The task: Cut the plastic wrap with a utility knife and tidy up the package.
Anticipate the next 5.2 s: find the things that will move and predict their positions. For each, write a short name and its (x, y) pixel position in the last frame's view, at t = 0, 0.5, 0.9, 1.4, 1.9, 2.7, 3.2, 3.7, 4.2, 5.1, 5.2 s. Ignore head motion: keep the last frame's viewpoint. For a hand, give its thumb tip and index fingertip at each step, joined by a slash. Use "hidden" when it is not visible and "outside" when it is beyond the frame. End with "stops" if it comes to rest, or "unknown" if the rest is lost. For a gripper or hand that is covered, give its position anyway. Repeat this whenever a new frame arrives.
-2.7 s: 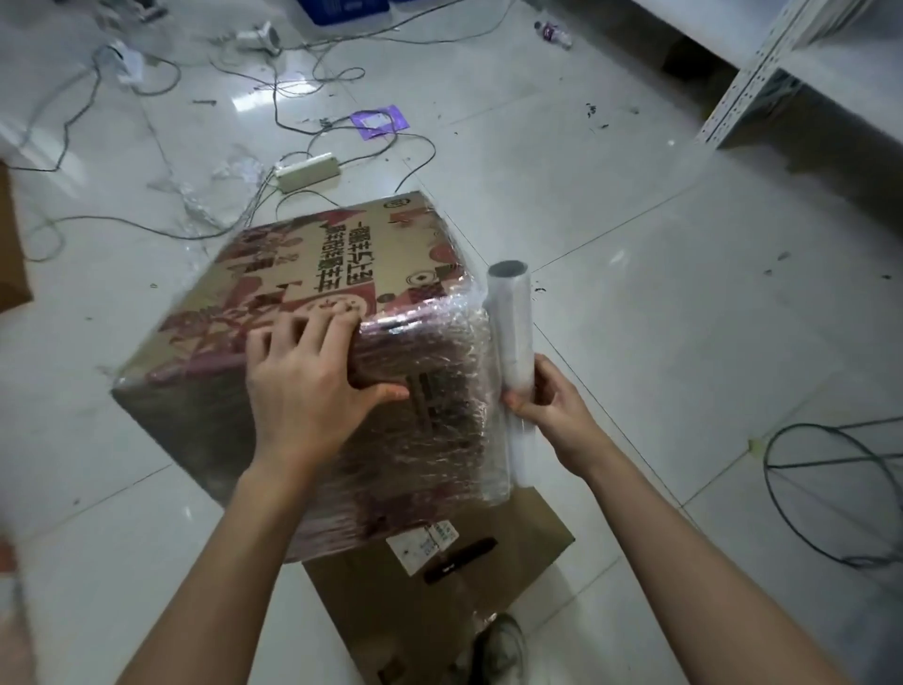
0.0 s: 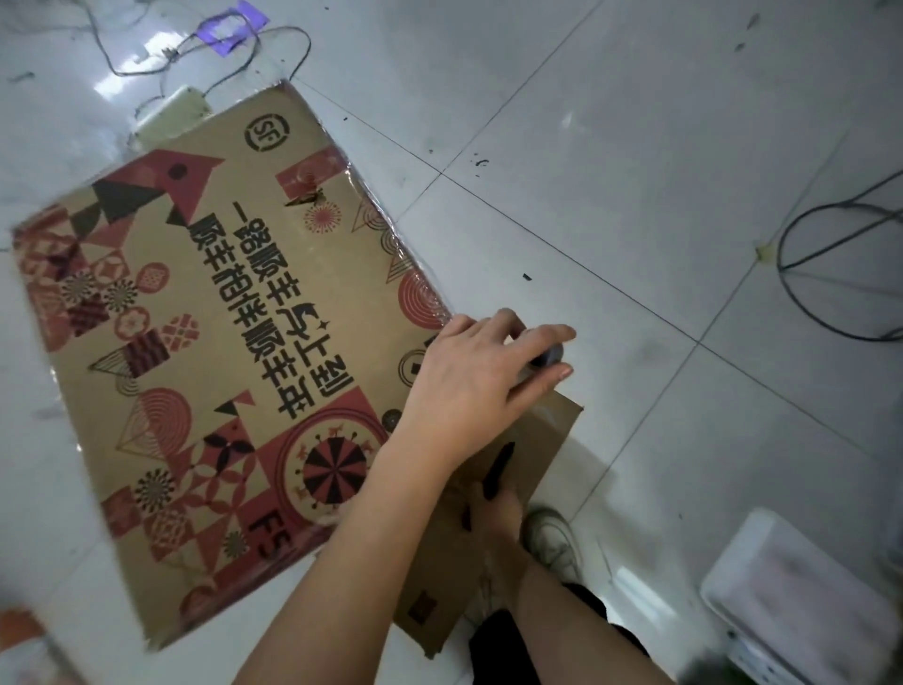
printed cardboard box: hidden (203, 346) (201, 336) (207, 329) (205, 322) (206, 319) (207, 307) (216, 306) (223, 304) (230, 304) (230, 305)
roll of plastic wrap: hidden (531, 361) (535, 360) (543, 363) (550, 364) (547, 352) (525, 354) (534, 370) (550, 348) (552, 348) (556, 355)
black utility knife: hidden (569, 441) (641, 438) (624, 476) (587, 442) (572, 431) (566, 433) (566, 428) (578, 428) (561, 429) (570, 441)

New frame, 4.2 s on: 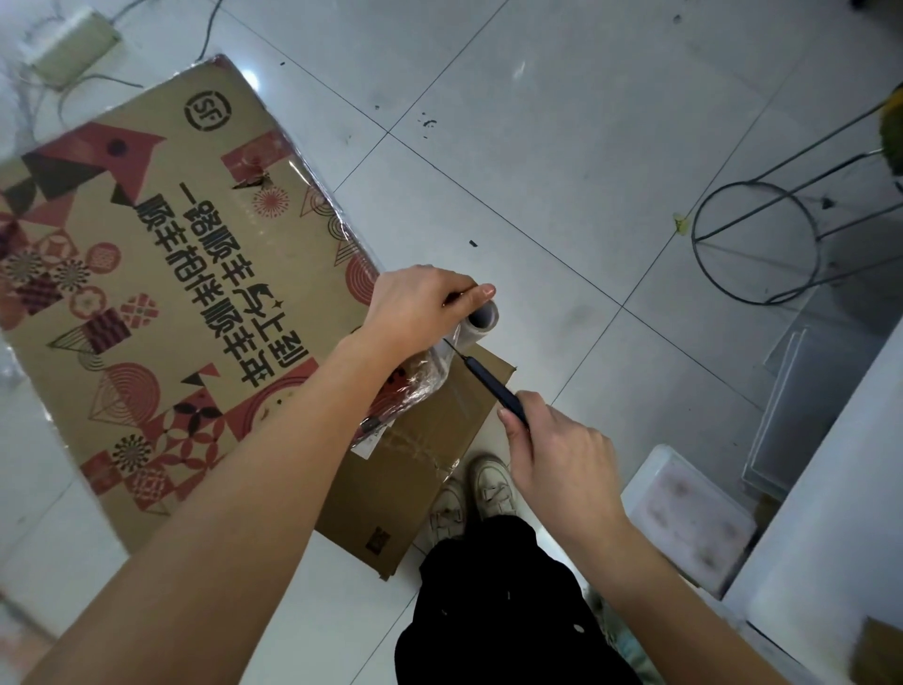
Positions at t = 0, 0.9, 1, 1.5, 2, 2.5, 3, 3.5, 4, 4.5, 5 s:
roll of plastic wrap: (477, 323) (479, 323) (482, 329) (483, 325) (482, 324) (485, 324) (484, 324) (486, 323) (477, 323) (470, 316) (458, 315)
left hand: (492, 279)/(472, 296) (495, 285)/(476, 299) (497, 289)/(478, 303) (501, 288)/(487, 297) (499, 287)/(486, 297) (502, 286)/(488, 298) (501, 286)/(486, 296) (503, 285)/(489, 301) (494, 288)/(508, 285) (489, 336)/(499, 289) (483, 319)/(471, 286)
right hand: (507, 408)/(517, 412) (492, 413)/(506, 415) (495, 419)/(508, 418) (496, 388)/(506, 390) (507, 409)/(512, 409) (504, 413)/(514, 413) (491, 396)/(502, 399) (498, 409)/(506, 417) (492, 397)/(501, 399) (496, 405)/(506, 404) (490, 406)/(500, 405)

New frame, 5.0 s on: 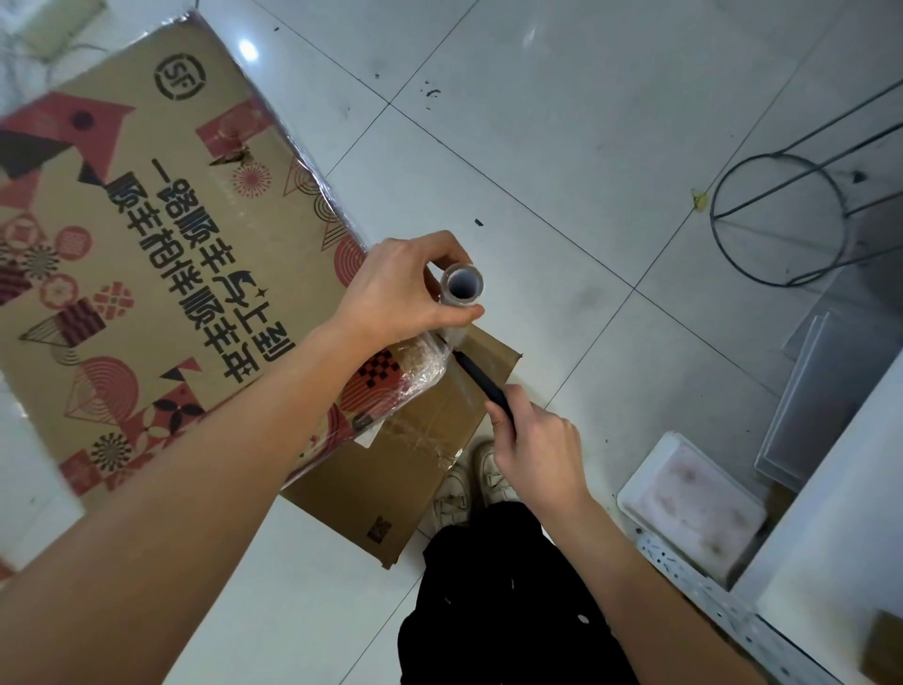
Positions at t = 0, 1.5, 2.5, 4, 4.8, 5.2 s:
black utility knife: (488, 387) (503, 386) (499, 369) (499, 388) (485, 370) (492, 375)
left hand: (485, 309)/(471, 271) (491, 314)/(465, 276) (501, 303)/(473, 267) stops
right hand: (492, 401)/(502, 399) (515, 409)/(524, 411) (512, 383)/(519, 389) (507, 405)/(510, 403) (491, 384)/(496, 371) (498, 388)/(506, 387)

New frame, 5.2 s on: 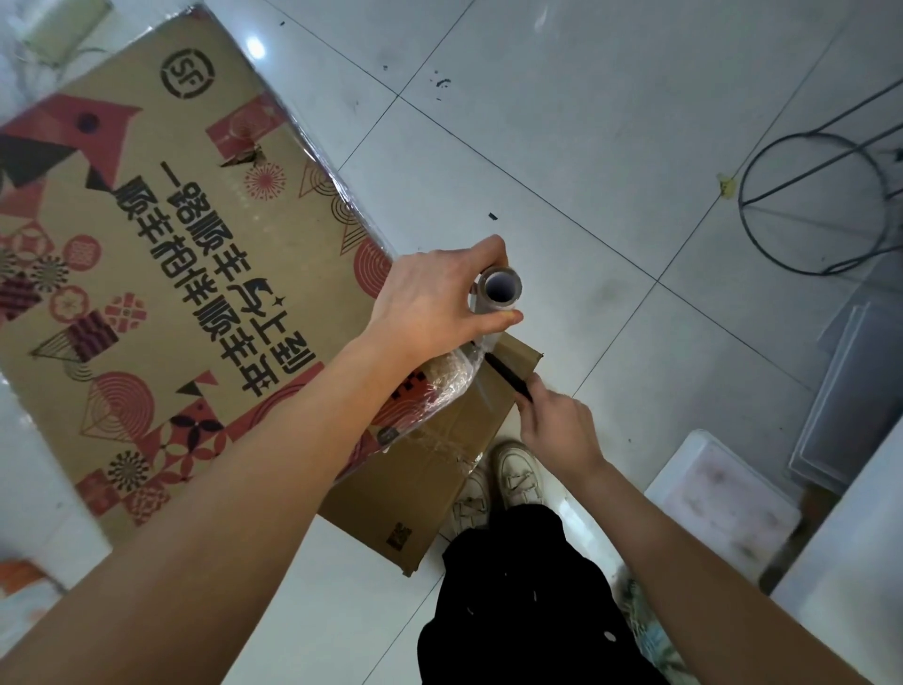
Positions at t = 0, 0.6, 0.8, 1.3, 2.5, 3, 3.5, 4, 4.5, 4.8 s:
black utility knife: (514, 380) (494, 374) (506, 383) (495, 380) (495, 372) (495, 377) (501, 385) (505, 380) (504, 375) (496, 375)
right hand: (520, 395)/(529, 393) (493, 382)/(499, 367) (511, 396)/(518, 385) (496, 388)/(498, 373) (499, 379)/(506, 371) (501, 386)/(507, 378) (511, 405)/(520, 401) (513, 390)/(520, 378) (512, 386)/(518, 371) (498, 382)/(504, 361)

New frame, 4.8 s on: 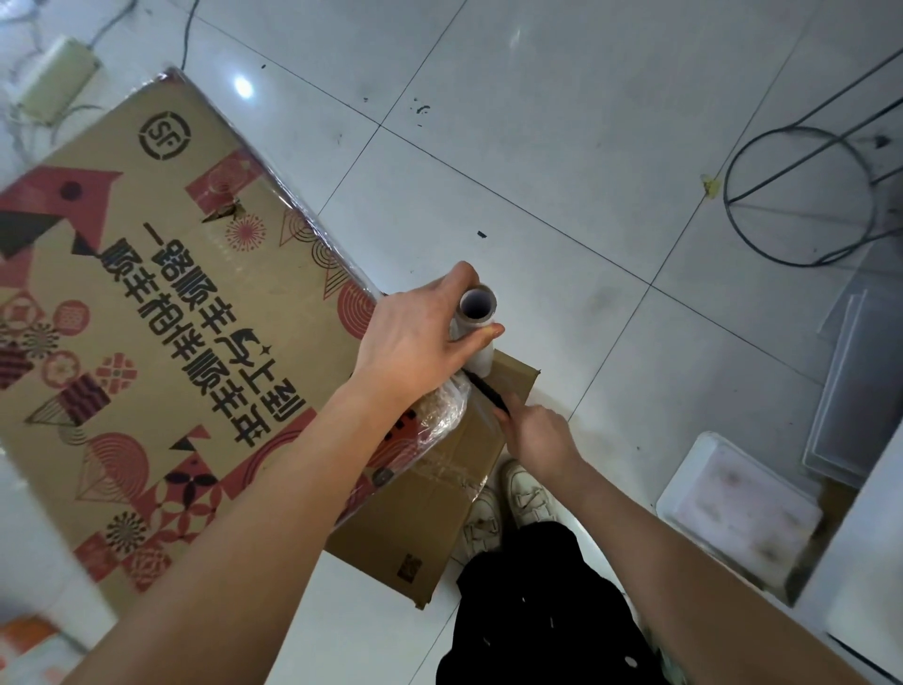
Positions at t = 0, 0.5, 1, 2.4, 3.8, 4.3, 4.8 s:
roll of plastic wrap: (476, 328) (476, 327) (478, 329) (472, 322) (473, 317) (488, 325) (497, 326)
black utility knife: (492, 397) (497, 402) (503, 404) (504, 441) hidden (391, 474) (391, 474)
left hand: (508, 320)/(471, 288) (508, 316)/(473, 285) (509, 319)/(472, 288) (502, 315)/(472, 280) (502, 324)/(476, 277) (510, 329)/(488, 285) (492, 310)/(453, 241)
right hand: (495, 404)/(500, 383) (504, 415)/(512, 401) (507, 416)/(512, 397) (496, 457)/(495, 454) (413, 465)/(422, 459) (469, 358)/(497, 309) (478, 358)/(487, 340)

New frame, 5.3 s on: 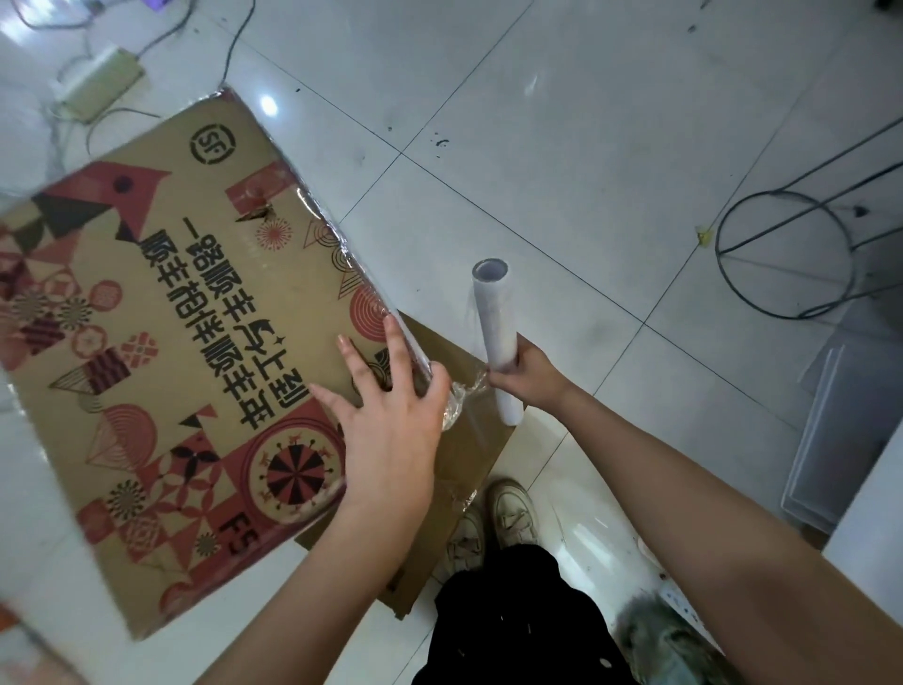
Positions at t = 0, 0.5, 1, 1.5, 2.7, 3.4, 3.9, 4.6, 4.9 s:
printed cardboard box: (205, 346) (101, 343) (91, 342) (129, 330) (135, 317) (112, 319) (121, 318) hidden hidden
roll of plastic wrap: (499, 343) (443, 314) (433, 292) (469, 284) (508, 294) (533, 308) (495, 355) hidden hidden
left hand: (415, 427)/(429, 355) (277, 358)/(332, 253) (252, 308)/(313, 182) (367, 255)/(357, 153) (339, 232)/(327, 142) (318, 223)/(314, 124) (348, 222)/(339, 132) unknown
right hand: (490, 378)/(493, 354) (439, 355)/(445, 323) (413, 323)/(433, 295) (443, 302)/(469, 284) (489, 300)/(512, 295) (514, 317)/(538, 308) (492, 351)/(494, 359) unknown

